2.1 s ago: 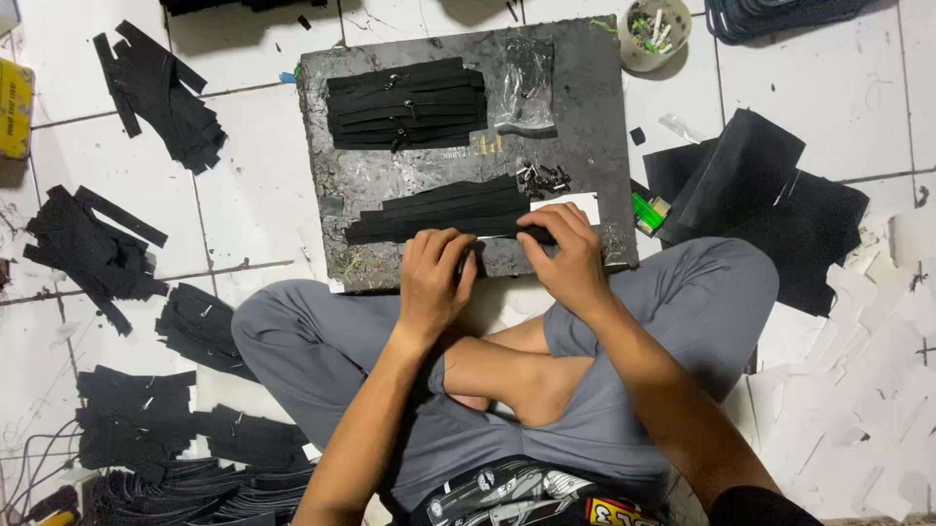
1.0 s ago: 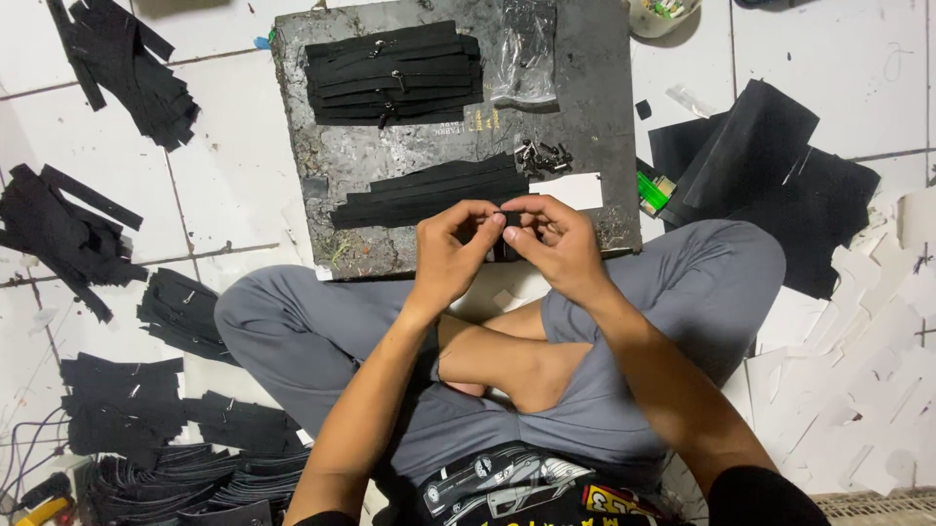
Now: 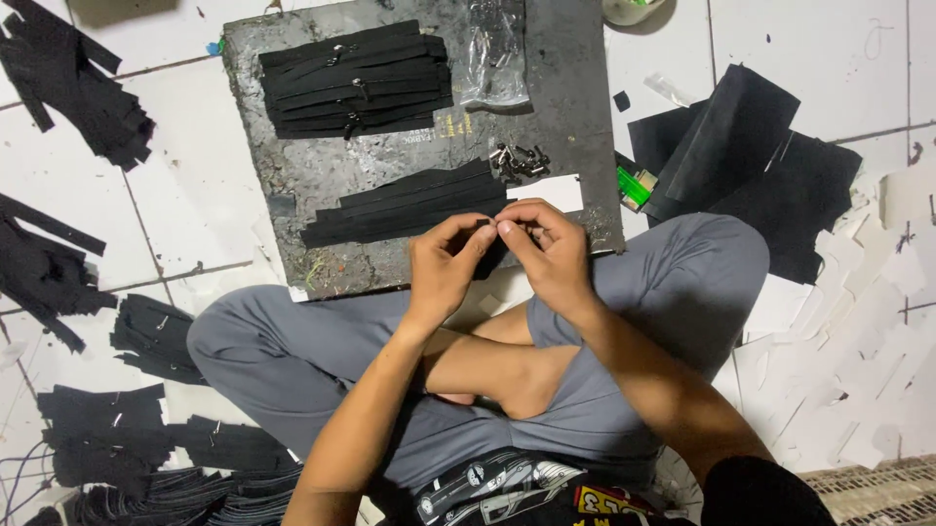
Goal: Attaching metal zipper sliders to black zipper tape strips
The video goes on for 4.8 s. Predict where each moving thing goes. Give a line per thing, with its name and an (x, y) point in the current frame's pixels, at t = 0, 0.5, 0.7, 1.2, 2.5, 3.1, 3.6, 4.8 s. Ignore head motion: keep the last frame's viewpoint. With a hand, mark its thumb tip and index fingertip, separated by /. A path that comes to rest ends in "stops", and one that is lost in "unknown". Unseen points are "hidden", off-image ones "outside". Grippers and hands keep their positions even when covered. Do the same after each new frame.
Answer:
black zipper tape strip: (491, 251) (490, 253) (482, 252) (464, 263) (472, 271) (475, 268) (477, 258) (484, 255)
metal zipper slider: hidden hidden (514, 182) (488, 225) (491, 227) (487, 230) stops
left hand: (493, 233)/(491, 225) (487, 237)/(487, 230) (474, 229)/(475, 223) (464, 228)/(470, 211) (473, 232)/(475, 235) stops
right hand: (500, 223)/(496, 219) (516, 190)/(519, 184) (517, 185)/(518, 183) (514, 208)/(501, 196) (499, 221)/(492, 214) (500, 230)/(492, 224) (492, 226)/(485, 221) (491, 224)/(481, 223)

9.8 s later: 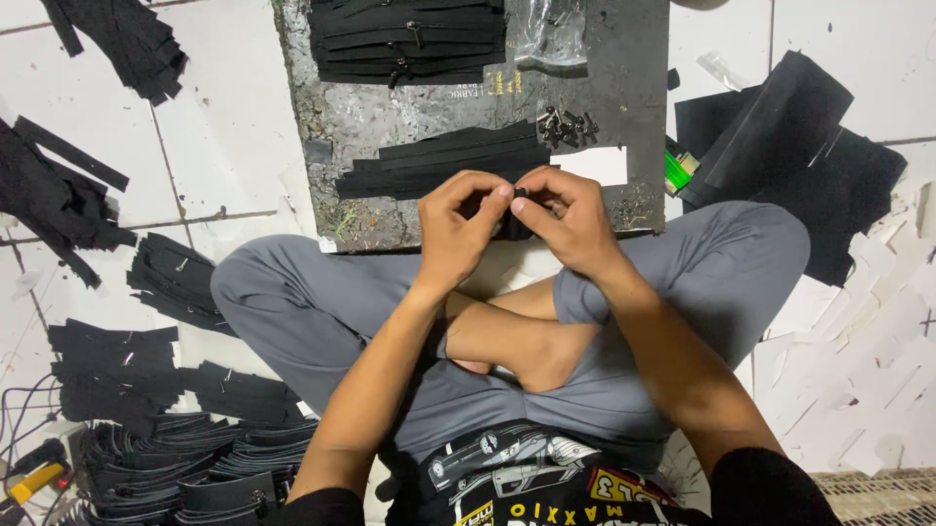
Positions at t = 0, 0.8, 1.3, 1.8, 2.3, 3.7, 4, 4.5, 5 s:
black zipper tape strip: (513, 224) (495, 210) (474, 198) (441, 125) (396, 21) hidden hidden hidden hidden
metal zipper slider: hidden hidden (480, 202) (441, 129) (394, 8) hidden hidden hidden hidden
black zipper tape strip: hidden hidden hidden hidden hidden (505, 154) (528, 200) (527, 221) (520, 217)
left hand: (509, 191)/(511, 193) (478, 187)/(474, 194) (418, 172)/(419, 178) (364, 131)/(349, 124) (308, 45)/(290, 30) (485, 151)/(490, 142) (511, 205)/(514, 198) (522, 200)/(524, 200) (513, 190)/(518, 187)
right hand: (515, 205)/(518, 203) (510, 213)/(503, 207) (526, 216)/(515, 184) (542, 118)/(548, 95) (500, 18)/outside (508, 232)/(512, 214) (545, 186)/(542, 174) (537, 202)/(538, 189) (543, 197)/(541, 186)

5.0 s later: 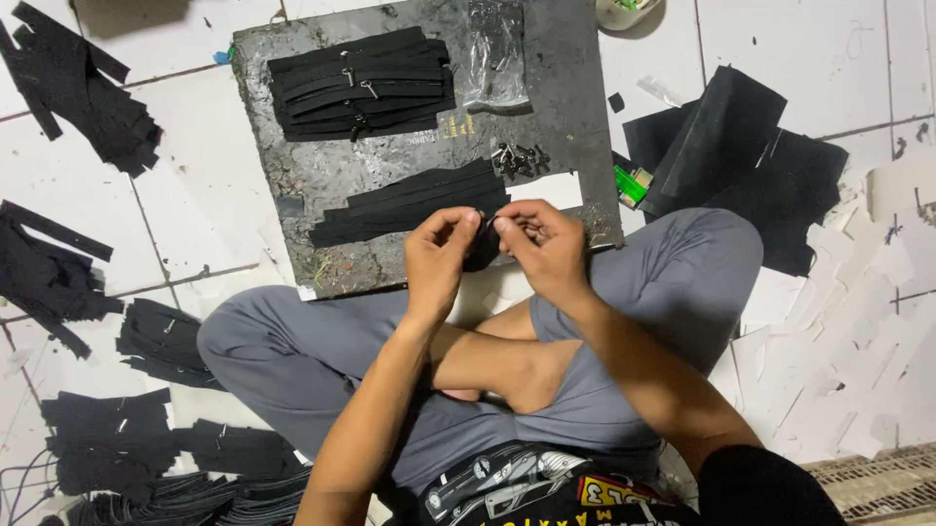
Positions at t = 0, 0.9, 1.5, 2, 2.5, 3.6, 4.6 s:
black zipper tape strip: (484, 244) (492, 241) (474, 240) (477, 240) (476, 238) (463, 237) (466, 235)
metal zipper slider: hidden (543, 166) (482, 206) (478, 205) (479, 206) (489, 217) (489, 215)
left hand: (475, 221)/(480, 217) (482, 222)/(479, 216) (465, 219)/(465, 213) (474, 224)/(474, 224) (467, 223)/(467, 220) (452, 213)/(439, 181) (466, 224)/(450, 178)
right hand: (502, 224)/(499, 215) (547, 168)/(545, 164) (495, 212)/(488, 204) (488, 211)/(487, 204) (484, 214)/(486, 193) (496, 211)/(493, 210) (498, 213)/(493, 208)

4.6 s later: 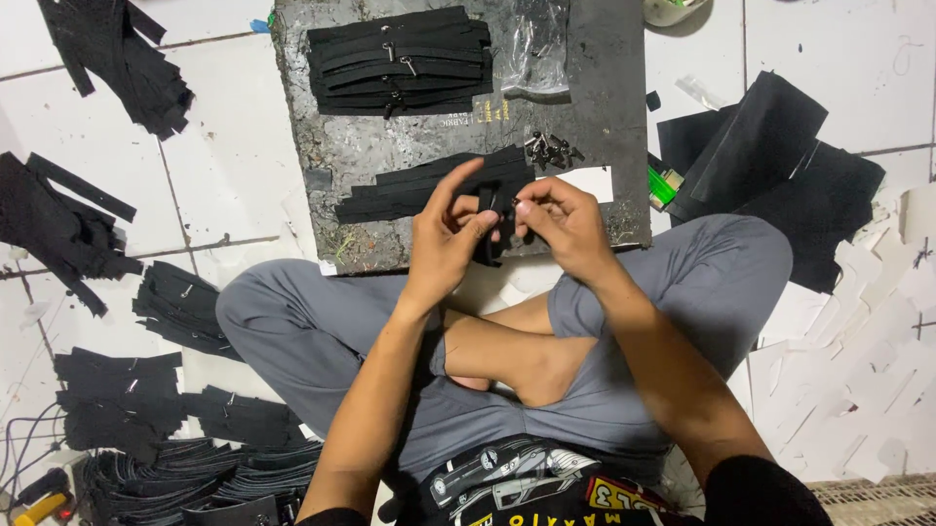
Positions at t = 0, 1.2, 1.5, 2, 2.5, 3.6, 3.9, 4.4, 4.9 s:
black zipper tape strip: (490, 226) (498, 244) (503, 241) (509, 246) (511, 248) (506, 239) stops
metal zipper slider: (513, 207) (508, 217) (511, 220) (513, 233) (514, 238) (506, 207) (507, 211) (504, 207) (502, 203)
left hand: (490, 215)/(478, 166) (498, 225)/(498, 225) (493, 220)/(492, 220) (500, 239)/(505, 234) (501, 246)/(504, 241) (501, 227)/(503, 222) (504, 227)/(506, 222) (506, 231)/(510, 228) (500, 221)/(504, 220)
right hand: (523, 207)/(518, 201) (515, 219)/(511, 219) (514, 223)/(517, 226) (522, 237)/(526, 241) (524, 243)/(531, 247) (512, 220)/(514, 209) (514, 215)/(514, 209) (511, 219)/(509, 215) (515, 210)/(511, 208)

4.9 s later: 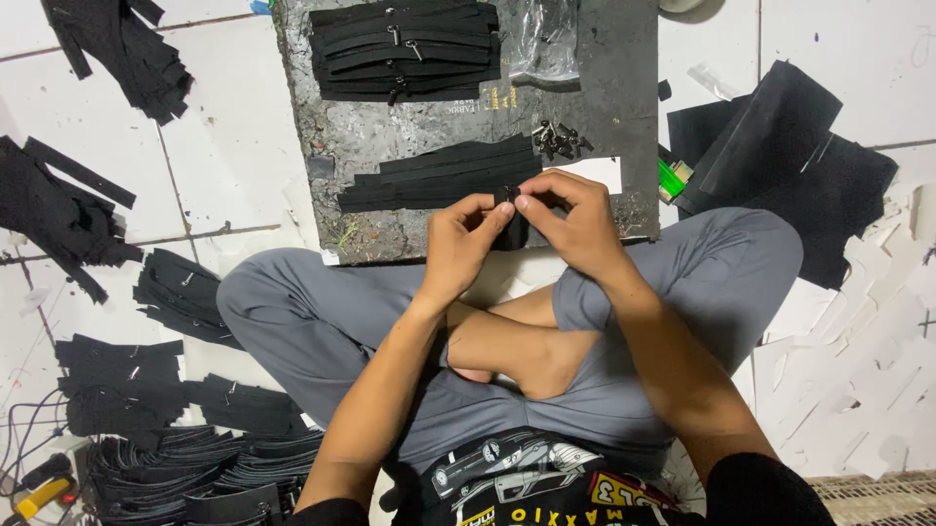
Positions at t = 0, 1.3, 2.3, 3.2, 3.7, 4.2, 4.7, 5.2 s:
black zipper tape strip: (512, 228) (512, 230) (516, 230) (486, 202) (467, 186) (415, 74) (392, 47) hidden
metal zipper slider: (509, 191) hidden hidden (497, 212) (467, 189) (393, 74) (382, 52) hidden
left hand: (507, 210)/(510, 209) (512, 210)/(518, 207) (510, 210)/(515, 209) (452, 177)/(458, 174) (421, 171)/(417, 167) (345, 82)/(333, 80) (355, 137)/(354, 121) (448, 205)/(446, 199)
right hand: (522, 199)/(518, 197) (517, 193)/(516, 189) (514, 199)/(515, 196) (512, 224)/(503, 191) (528, 209)/(522, 185) (503, 61)/(507, 27) (497, 161)/(491, 152) (502, 202)/(500, 191)

